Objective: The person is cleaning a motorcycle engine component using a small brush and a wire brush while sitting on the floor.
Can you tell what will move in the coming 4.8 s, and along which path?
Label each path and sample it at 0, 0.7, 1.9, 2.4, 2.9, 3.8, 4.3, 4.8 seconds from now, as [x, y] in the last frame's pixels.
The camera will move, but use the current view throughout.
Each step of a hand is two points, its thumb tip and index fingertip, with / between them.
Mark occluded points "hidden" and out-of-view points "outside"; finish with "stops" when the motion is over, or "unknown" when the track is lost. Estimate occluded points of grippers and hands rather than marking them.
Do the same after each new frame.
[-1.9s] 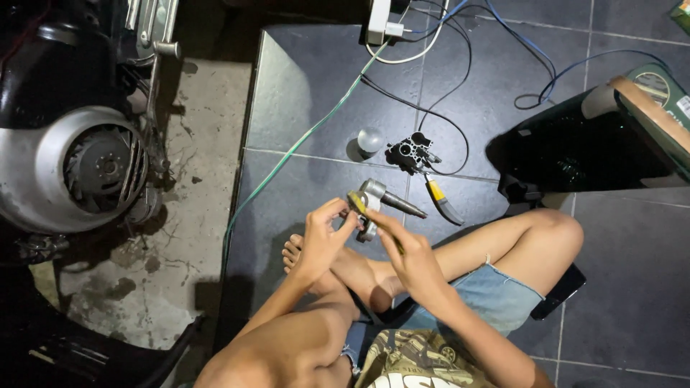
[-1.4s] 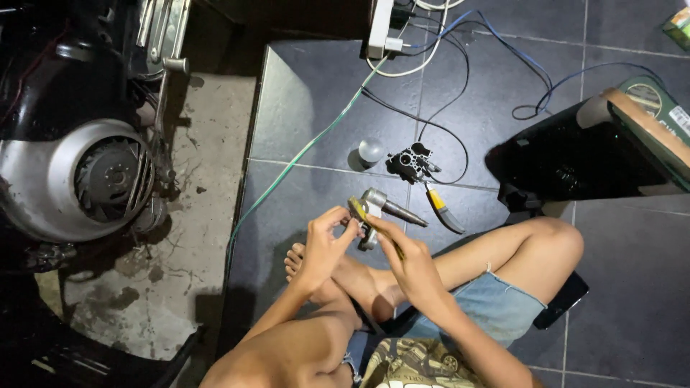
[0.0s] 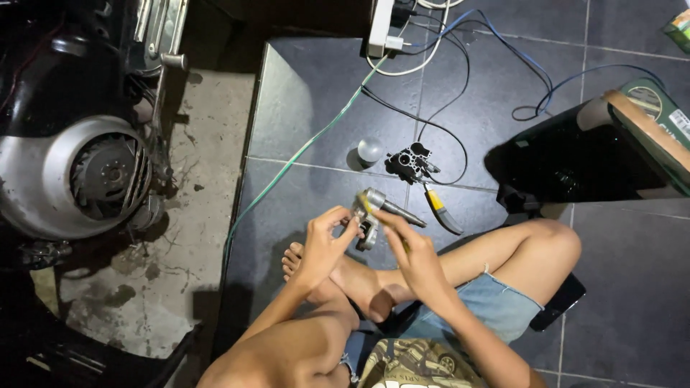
yellow-handled wire brush: [383, 221] [384, 222] hidden hidden hidden [405, 214] [400, 220] [387, 224]
metal ring washer: [360, 214] [361, 217] [372, 215] [370, 214] [369, 214] [383, 224] [381, 231] [363, 215]
left hand: [360, 221]/[355, 231] [363, 224]/[356, 233] [368, 225]/[363, 231] [367, 224]/[362, 229] [368, 224]/[364, 230] [354, 215]/[374, 229] [373, 238]/[377, 241] [357, 222]/[354, 226]

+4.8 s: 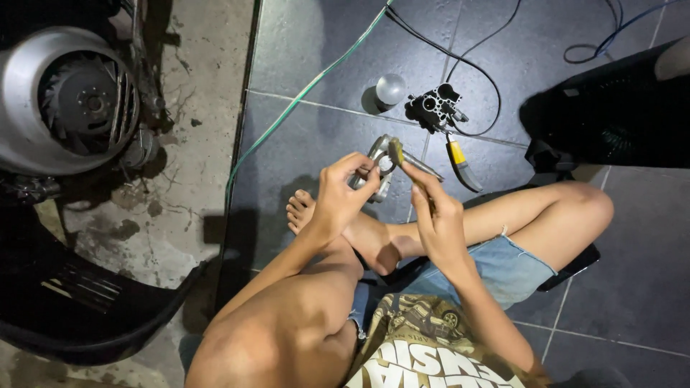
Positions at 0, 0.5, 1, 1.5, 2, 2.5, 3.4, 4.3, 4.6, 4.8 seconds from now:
yellow-handled wire brush: [413, 177] [401, 179] [397, 183] [406, 176] [440, 163] [436, 163] [438, 188] [411, 189] [416, 173] [415, 170]
metal ring washer: [385, 164] [380, 167] [382, 166] [385, 171] [400, 178] [405, 173] [402, 173] [388, 166] [388, 162] [388, 160]
left hand: [377, 171]/[374, 176] [377, 176]/[373, 180] [378, 177]/[377, 178] [380, 179]/[379, 180] [393, 185]/[388, 189] [403, 182]/[402, 206] [400, 182]/[395, 207] [390, 172]/[386, 193] stops
right hand: [416, 188]/[403, 165] [405, 191]/[391, 171] [402, 195]/[386, 180] [408, 185]/[395, 169] [420, 169]/[439, 133] [422, 165]/[442, 134] [452, 190]/[436, 167] [411, 196]/[401, 177] [420, 179]/[408, 158] [420, 176]/[408, 154]

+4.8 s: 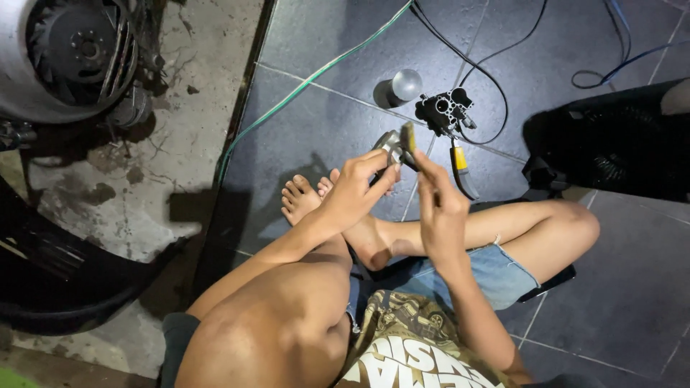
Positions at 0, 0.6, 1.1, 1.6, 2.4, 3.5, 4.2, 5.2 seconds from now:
right hand: [424, 177]/[416, 153] [420, 180]/[409, 161] [421, 172]/[411, 153] [414, 181]/[404, 163] [419, 176]/[408, 159] [420, 183]/[410, 162] [422, 179]/[411, 161] [415, 184]/[406, 166]

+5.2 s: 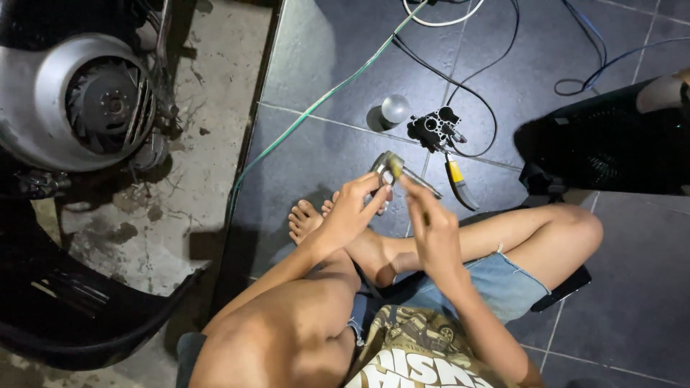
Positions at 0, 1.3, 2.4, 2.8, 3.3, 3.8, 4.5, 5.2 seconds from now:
yellow-handled wire brush: [411, 191] [408, 190] [430, 179] [398, 181] [380, 172] [458, 110] [410, 97] [419, 140]
metal ring washer: [388, 177] [385, 176] [374, 162] [366, 155] [365, 160] [364, 155] [365, 156] [370, 163]
silver metal arm with steel shaft: [390, 167] [390, 167] [390, 167] [392, 169] [373, 153] stops
black carburetor body: [437, 128] [437, 128] [437, 128] [437, 128] [437, 128] [434, 124] [429, 117] [426, 119]
left hand: [389, 189]/[386, 204] [386, 186]/[381, 207] [374, 170]/[378, 189] [367, 166]/[372, 188] [368, 169]/[374, 185] [366, 162]/[374, 179] [367, 164]/[374, 180] [370, 172]/[376, 188]
right hand: [410, 200]/[400, 183] [410, 200]/[400, 180] [401, 186]/[420, 180] [373, 199]/[395, 182] [363, 195]/[377, 172] [430, 137]/[459, 119] [396, 129]/[414, 100] [385, 147]/[413, 133]

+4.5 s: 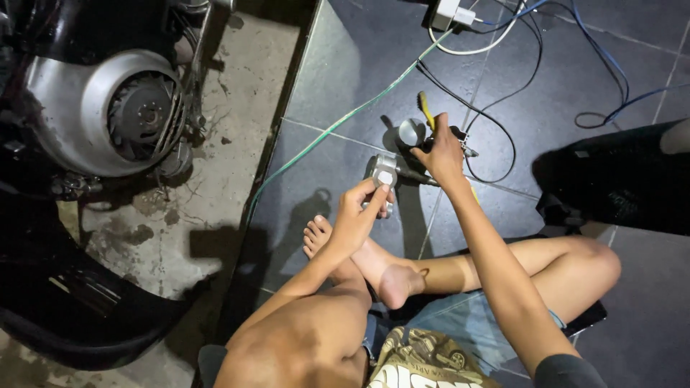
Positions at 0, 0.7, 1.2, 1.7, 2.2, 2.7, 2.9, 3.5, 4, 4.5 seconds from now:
yellow-handled wire brush: [430, 122] [440, 167] [441, 183] [429, 197] [438, 205] [415, 222] [412, 220] [415, 215] [409, 221] [404, 232]
metal ring washer: [385, 178] [390, 185] [394, 188] [399, 182] [412, 194] [399, 204] [392, 202] [393, 206] stops
left hand: [387, 186]/[392, 202] [389, 194]/[393, 210] [398, 202]/[395, 207] [399, 192]/[404, 205] [413, 202]/[410, 214] [402, 209]/[398, 224] [396, 210]/[395, 227] [392, 215]/[390, 235] [392, 215]/[389, 235] [386, 221]/[385, 228]
right hand: [414, 151]/[434, 124] [406, 171]/[434, 159] [403, 183]/[436, 176] [440, 202]/[426, 205] [440, 207]/[428, 188] [411, 225]/[405, 219] [414, 221]/[404, 216] [415, 217]/[406, 210] [410, 223]/[398, 217] [403, 234]/[393, 226]

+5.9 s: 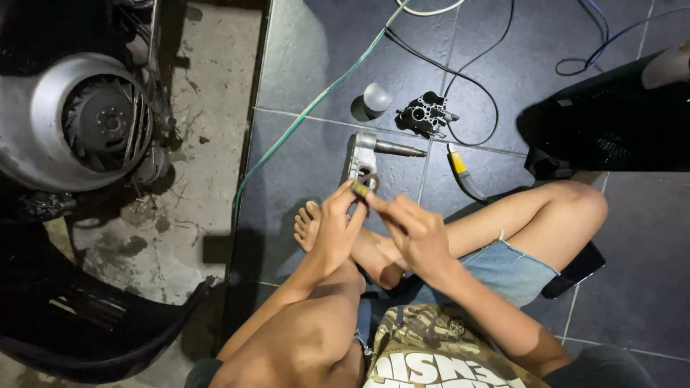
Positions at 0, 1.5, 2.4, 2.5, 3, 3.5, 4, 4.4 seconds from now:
yellow-handled wire brush: [383, 209] [388, 191] [386, 197] [385, 197] [383, 208] stops
right hand: [381, 210]/[370, 206] [389, 193]/[377, 187] [386, 195]/[376, 193] [385, 196]/[374, 191] [382, 206]/[368, 200] [379, 210]/[366, 204] [380, 206]/[368, 202] [379, 205]/[367, 197]

